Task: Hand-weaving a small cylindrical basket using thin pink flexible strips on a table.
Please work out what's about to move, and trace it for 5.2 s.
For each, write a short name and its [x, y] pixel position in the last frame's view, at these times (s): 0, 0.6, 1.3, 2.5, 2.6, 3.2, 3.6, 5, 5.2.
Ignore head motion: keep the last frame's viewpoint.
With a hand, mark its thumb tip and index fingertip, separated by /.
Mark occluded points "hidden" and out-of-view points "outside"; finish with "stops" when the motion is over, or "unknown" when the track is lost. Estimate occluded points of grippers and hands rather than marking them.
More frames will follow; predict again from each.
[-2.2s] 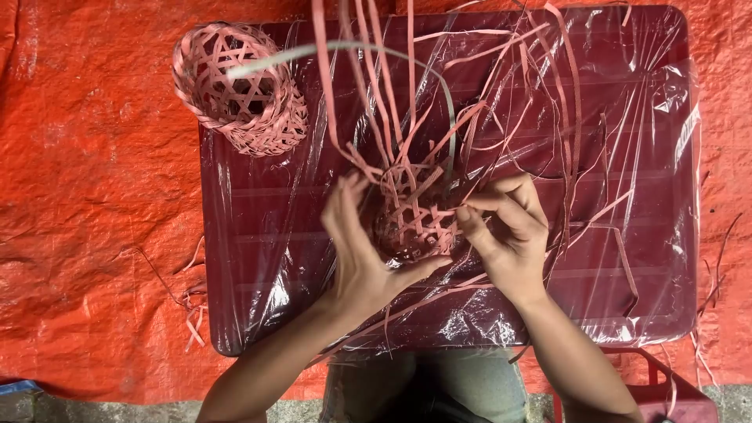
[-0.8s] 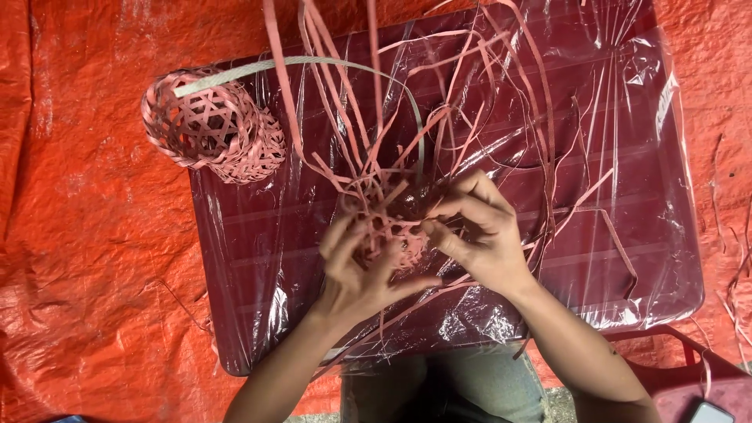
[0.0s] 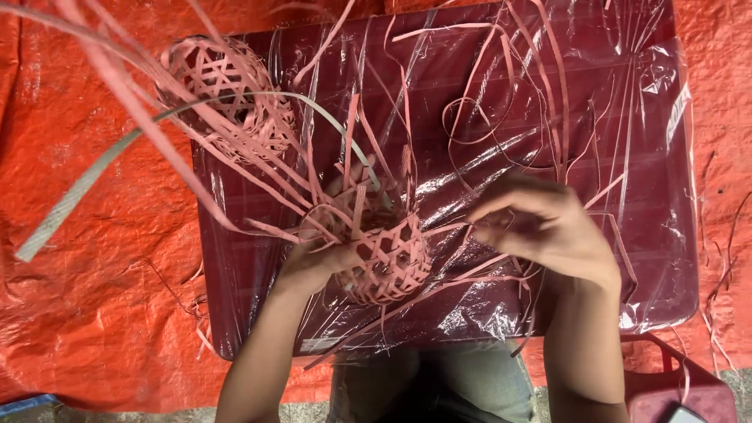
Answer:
partly woven pink basket with loose strip ends: [383, 253] [376, 269] [384, 277] [390, 283] [387, 282] [333, 260] [322, 253] [360, 253] [369, 247]
long thin pink strip: [563, 82] [563, 82] [563, 82] [545, 93] [546, 88] [433, 110] [437, 95] [537, 137] [512, 143]
left hand: [361, 264]/[366, 226] [359, 259]/[369, 236] [354, 279]/[368, 178] [363, 281]/[376, 203] [368, 285]/[383, 205] [324, 262]/[348, 217] [321, 249]/[346, 201] [328, 251]/[350, 219] [343, 243]/[364, 222]
right hand: [476, 243]/[467, 224] [468, 235]/[463, 227] [541, 182]/[552, 188] [587, 144]/[598, 127] [593, 142]/[604, 125] [532, 196]/[527, 179] [545, 172]/[552, 157] [411, 215]/[405, 209] [445, 176]/[451, 163]

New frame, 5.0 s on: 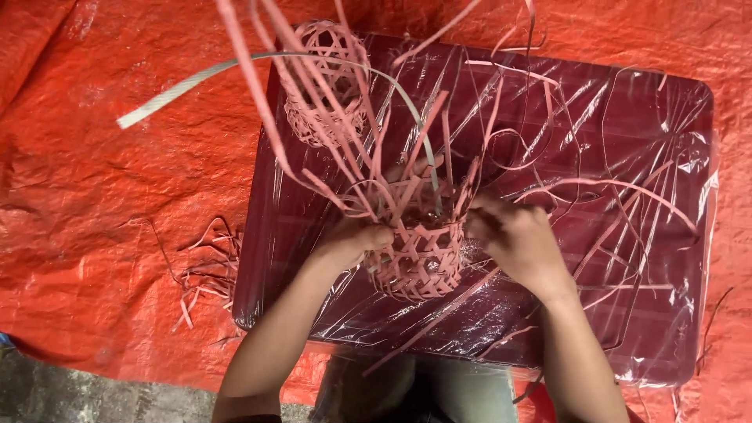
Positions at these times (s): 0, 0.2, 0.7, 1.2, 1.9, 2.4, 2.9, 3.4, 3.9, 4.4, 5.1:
partly woven pink basket with loose strip ends: [417, 250] [421, 248] [439, 253] [449, 257] [452, 254] [453, 259] [451, 269] [450, 256] [458, 246] [451, 266] [449, 260]
long thin pink strip: [605, 182] [588, 181] [617, 139] [650, 183] [652, 190] [630, 248] [653, 183] [634, 249] [602, 204] [611, 188] [642, 202]
left hand: [392, 241]/[410, 218] [402, 238]/[416, 225] [430, 241]/[431, 194] [444, 248]/[446, 191] [454, 250]/[465, 235] [451, 257]/[462, 229] [452, 263]/[448, 201] [454, 258]/[436, 171] [469, 259]/[450, 131] [456, 290]/[462, 187] [444, 269]/[448, 191]
right hand: [467, 228]/[462, 220] [519, 197]/[528, 187] [594, 205]/[584, 172] [554, 233]/[552, 220] [513, 225]/[521, 224] [499, 239]/[507, 233] [552, 228]/[559, 219] [525, 238]/[528, 232] [497, 246]/[508, 238] [525, 240]/[534, 231] [531, 236]/[527, 226]

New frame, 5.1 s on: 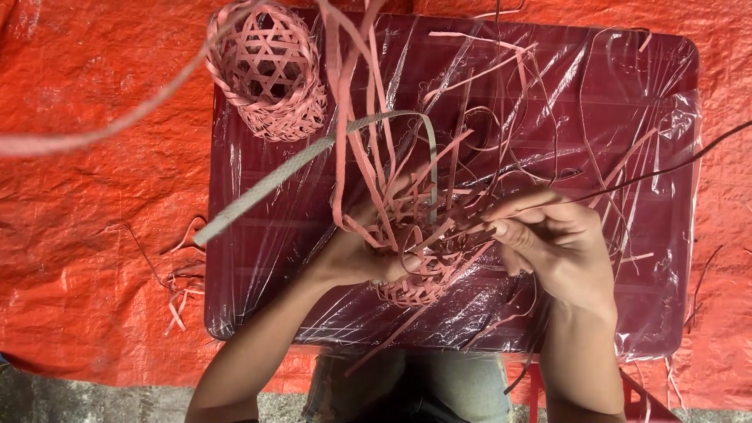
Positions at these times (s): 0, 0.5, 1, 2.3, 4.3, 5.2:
partly woven pink basket with loose strip ends: [418, 258] [419, 263] [419, 263] [423, 254] [426, 259] [438, 256]
long thin pink strip: [617, 187] [551, 177] [538, 159] [534, 170] [514, 166] [527, 168]
left hand: [413, 269]/[414, 184] [412, 285]/[423, 195] [398, 221]/[407, 234] [426, 272]/[413, 170] [398, 191]/[454, 233] [437, 253]/[429, 169]
right hand: [501, 230]/[495, 221] [479, 246]/[469, 238] [473, 248]/[459, 239] [468, 237]/[458, 225] [486, 249]/[459, 231] [488, 225]/[467, 235]

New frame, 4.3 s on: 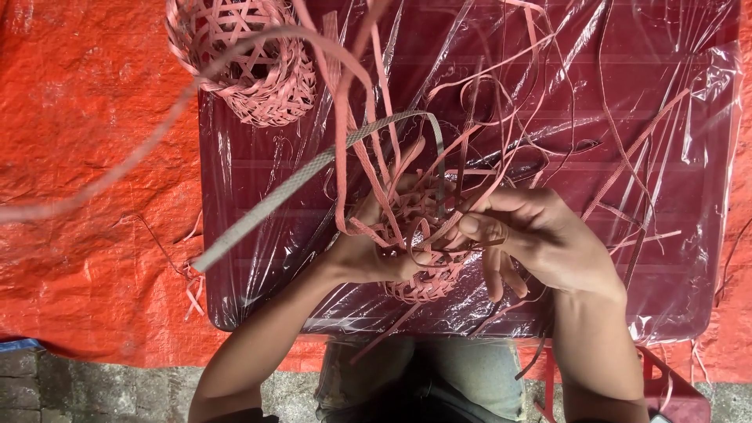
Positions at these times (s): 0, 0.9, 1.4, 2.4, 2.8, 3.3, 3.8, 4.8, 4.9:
partly woven pink basket with loose strip ends: [423, 251] [432, 250] [430, 240] [427, 236] [423, 238] [432, 230] stops
long thin pink strip: [517, 147] [530, 150] [533, 121] [541, 108] [547, 119] [543, 96] [555, 89] [570, 79] [567, 83]
left hand: [392, 178]/[454, 220] [431, 246]/[423, 153] [432, 245]/[370, 143] [414, 231]/[358, 131] [413, 218]/[364, 126] [454, 281]/[427, 198] [461, 280]/[433, 199] [451, 277]/[432, 192] [448, 279]/[430, 198]
right hand: [486, 240]/[455, 223] [485, 215]/[462, 227] [470, 207]/[464, 227] [505, 221]/[500, 213] [461, 229]/[457, 217] [457, 206]/[451, 190] [477, 202]/[474, 190] [489, 197]/[480, 179] [491, 197]/[484, 177]

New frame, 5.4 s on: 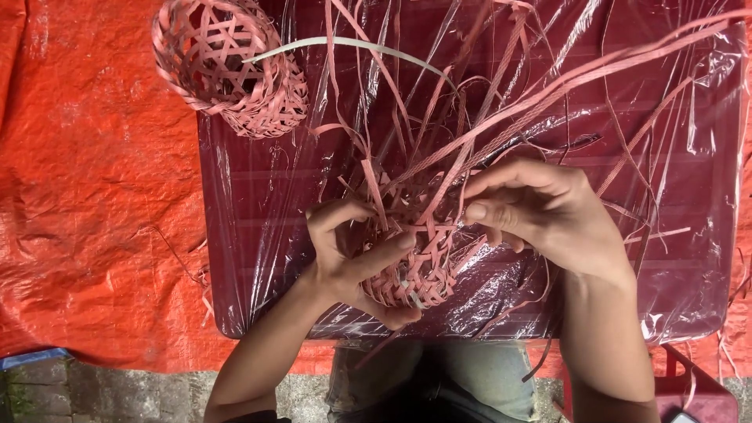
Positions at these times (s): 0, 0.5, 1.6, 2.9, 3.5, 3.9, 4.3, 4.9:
partly woven pink basket with loose strip ends: [410, 256] [421, 247] [423, 238] [387, 235] [390, 232] [395, 231] [393, 232] [424, 249]
long thin pink strip: [570, 85] [568, 103] [535, 80] [448, 74] [451, 81] [452, 86] [463, 84] [563, 110]
long thin pink strip: hidden hidden hidden [525, 29] [525, 29] [621, 56] [705, 50] [671, 166]
left hand: [421, 313]/[404, 242] [430, 308]/[433, 235] [440, 294]/[443, 226] [416, 293]/[340, 215] [417, 288]/[361, 206] [417, 289]/[358, 206] [419, 294]/[363, 207] [449, 312]/[422, 229]
right hand: [480, 220]/[470, 199] [479, 221]/[470, 210] [468, 222]/[461, 211] [627, 132]/[623, 145] [600, 144]/[598, 155] [636, 137]/[631, 148] [669, 109]/[665, 109] [642, 182]/[647, 160]

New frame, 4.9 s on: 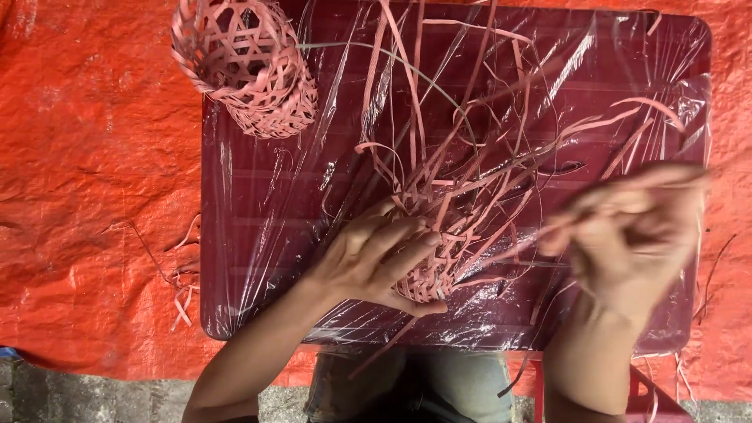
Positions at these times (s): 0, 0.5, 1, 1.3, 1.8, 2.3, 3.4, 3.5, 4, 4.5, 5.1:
partly woven pink basket with loose strip ends: [428, 256] [431, 260] [433, 262] [433, 261] [437, 261] [445, 253] [439, 229] [437, 224] [429, 218] [423, 216] [430, 218]
long thin pink strip: [564, 135] [569, 141] [577, 158] [579, 161] [585, 166] [604, 165] [616, 213] [619, 213] [607, 212] [594, 220] [597, 224]
long thin pink strip: [664, 188] [587, 193] [631, 192] [625, 207] [626, 236] [632, 231] [669, 143] [678, 160] [656, 223] [635, 290] [642, 290]
left hand: [446, 319]/[430, 235] [446, 320]/[434, 238] [443, 318]/[430, 249] [444, 313]/[439, 261] [446, 317]/[446, 257] [435, 308]/[441, 241] [447, 266]/[452, 243] [439, 250]/[453, 240] [429, 245]/[441, 225] stops
right hand: [633, 203]/[641, 183] [478, 240]/[483, 227] [508, 235]/[512, 210] [501, 242]/[500, 220] [490, 254]/[484, 239] [510, 234]/[499, 219] [521, 240]/[515, 184] [520, 241]/[507, 196] [487, 230]/[484, 222] [484, 240]/[474, 235] [476, 232]/[472, 227]

